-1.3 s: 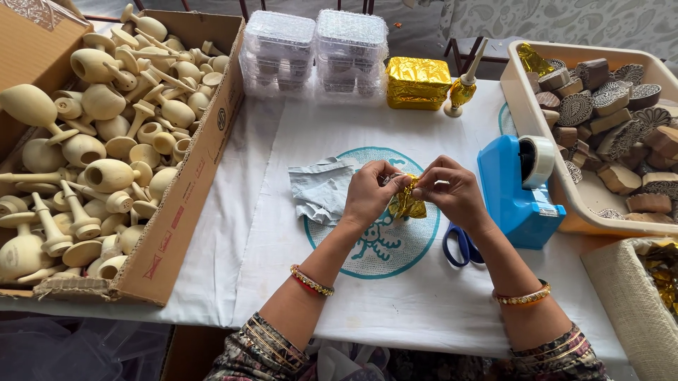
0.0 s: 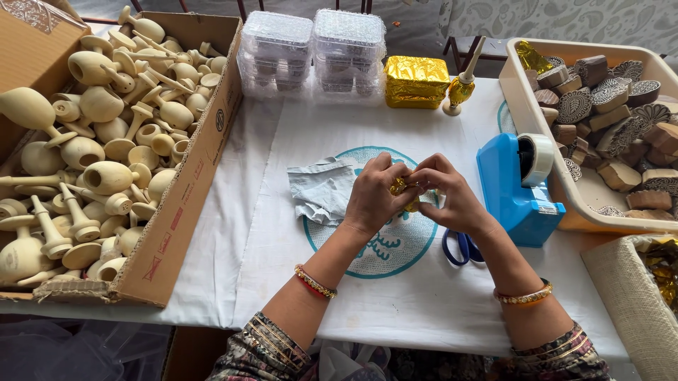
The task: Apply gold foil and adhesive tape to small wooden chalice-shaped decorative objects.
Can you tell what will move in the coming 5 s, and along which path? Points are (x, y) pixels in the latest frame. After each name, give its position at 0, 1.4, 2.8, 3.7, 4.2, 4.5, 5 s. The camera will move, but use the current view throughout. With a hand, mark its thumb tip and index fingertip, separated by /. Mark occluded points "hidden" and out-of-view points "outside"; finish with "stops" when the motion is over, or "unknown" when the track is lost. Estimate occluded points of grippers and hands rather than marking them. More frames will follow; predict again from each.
gold foil sheet: (402, 193) (403, 197) (419, 178) (416, 173) (409, 185) (408, 187) (405, 189)
small wooden chalice: hidden hidden (400, 183) (392, 196) (400, 191) hidden hidden
left hand: (420, 191)/(407, 180) (411, 177)/(405, 177) (381, 190)/(382, 152) (391, 199)/(401, 190) (386, 218)/(406, 188) (397, 205)/(407, 190) (396, 199)/(388, 191)
right hand: (417, 202)/(405, 181) (404, 196)/(407, 185) (405, 203)/(407, 165) (402, 211)/(403, 194) (418, 194)/(418, 190) (422, 196)/(420, 192) (401, 214)/(399, 181)

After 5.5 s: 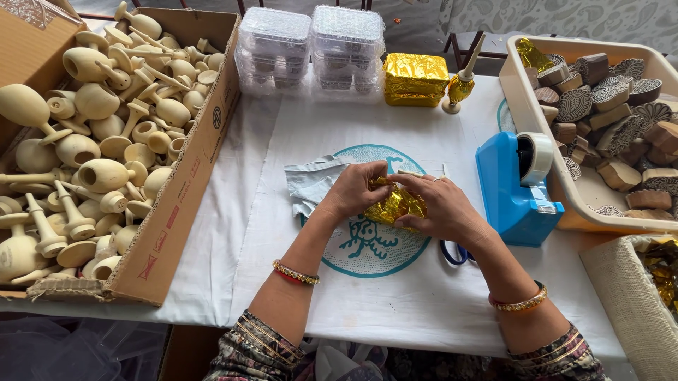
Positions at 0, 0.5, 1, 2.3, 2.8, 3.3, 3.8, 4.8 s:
gold foil sheet: (396, 204) (388, 210) (386, 207) (398, 209) (411, 219) (413, 222) (410, 221) (405, 190)
left hand: (391, 187)/(383, 188) (392, 193)/(389, 176) (390, 182)/(380, 168) (386, 184)/(398, 174) (392, 228)/(404, 203) (388, 236)/(410, 210) (397, 234)/(411, 188) (400, 213)/(399, 183)
right hand: (397, 225)/(389, 177) (387, 233)/(384, 168) (390, 228)/(383, 178) (400, 221)/(398, 176) (408, 215)/(406, 184) (412, 205)/(414, 199) (414, 204)/(407, 202) (425, 189)/(419, 178)

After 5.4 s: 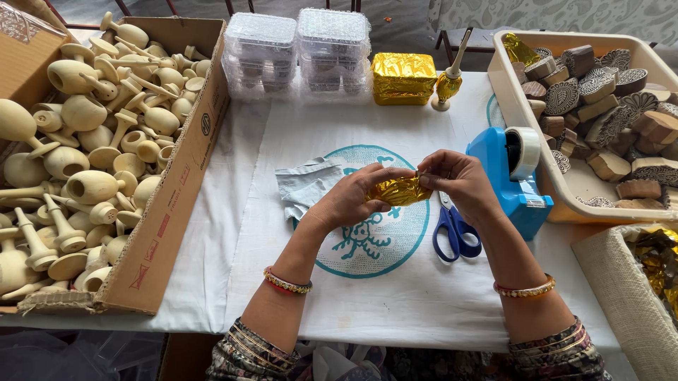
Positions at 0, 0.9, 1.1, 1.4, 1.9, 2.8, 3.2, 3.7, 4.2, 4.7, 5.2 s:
left hand: (390, 212)/(414, 173) (386, 212)/(403, 170) (385, 210)/(402, 168) (387, 212)/(406, 170) (384, 212)/(407, 177) (402, 209)/(427, 185) (410, 200)/(454, 188) (378, 206)/(375, 163) (393, 187)/(394, 183) (399, 190)/(390, 190) (395, 190)/(400, 189)
right hand: (422, 179)/(421, 170) (416, 185)/(404, 173) (415, 193)/(405, 176) (413, 180)/(411, 176) (415, 185)/(412, 178) (400, 217)/(394, 205) (388, 207)/(391, 180) (389, 215)/(390, 186) (392, 215)/(393, 189) (393, 214)/(387, 185) (391, 215)/(391, 191)

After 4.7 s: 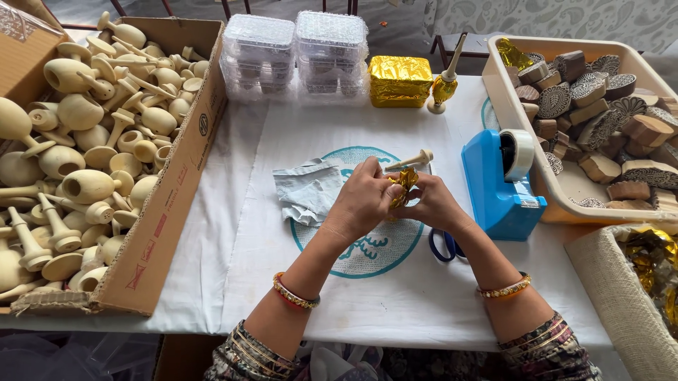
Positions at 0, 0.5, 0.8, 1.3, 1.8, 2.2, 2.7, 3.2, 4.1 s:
left hand: (398, 189)/(389, 188) (394, 188)/(399, 187) (391, 186)/(393, 186) (407, 200)/(396, 180) (404, 200)/(399, 178) (405, 202)/(399, 171) (408, 200)/(407, 169) (406, 204)/(405, 178) (413, 197)/(396, 177)
right hand: (391, 212)/(386, 184) (389, 213)/(390, 189) (390, 214)/(386, 183) (394, 207)/(393, 174) (393, 207)/(392, 173) (394, 207)/(393, 174) (397, 207)/(404, 180) (408, 207)/(400, 183) (393, 212)/(401, 174)

